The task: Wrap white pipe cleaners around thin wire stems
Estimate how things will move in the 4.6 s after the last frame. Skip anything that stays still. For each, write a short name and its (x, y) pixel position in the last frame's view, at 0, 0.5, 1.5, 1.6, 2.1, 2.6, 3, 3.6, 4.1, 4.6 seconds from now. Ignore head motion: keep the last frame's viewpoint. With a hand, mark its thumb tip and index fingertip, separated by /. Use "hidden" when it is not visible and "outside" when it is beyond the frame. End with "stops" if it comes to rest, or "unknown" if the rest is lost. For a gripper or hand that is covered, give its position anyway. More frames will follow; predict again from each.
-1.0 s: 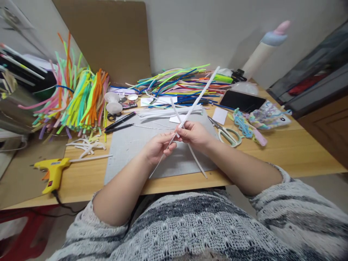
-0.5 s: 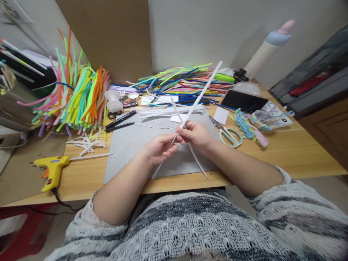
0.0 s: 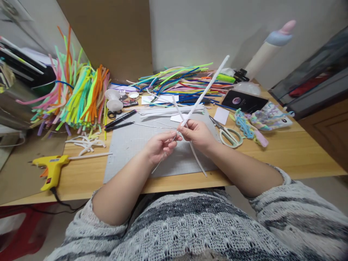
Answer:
wire stem wrapped in white pipe cleaner: (189, 116) (190, 115) (193, 113) (193, 113) (191, 113) (183, 108) (171, 107) (170, 109) (178, 109) (185, 112)
white pipe cleaner: (190, 142) (190, 142) (189, 143) (189, 142) (190, 142) (191, 138) (199, 132) (200, 131) (199, 131) (198, 123)
left hand: (176, 135)/(178, 136) (177, 135)/(181, 133) (177, 139)/(180, 139) (178, 139)/(180, 138) (181, 134)/(179, 137) (176, 130)/(173, 132) (168, 127)/(167, 127) (167, 128)/(167, 128) (174, 133)/(175, 131) (177, 135)/(179, 134)
right hand: (178, 128)/(179, 131) (177, 129)/(178, 131) (177, 135)/(177, 135) (177, 134)/(177, 134) (176, 128)/(178, 132) (180, 121)/(178, 121) (187, 131)/(184, 132) (191, 133)/(188, 132) (183, 131)/(180, 131) (181, 131)/(182, 131)

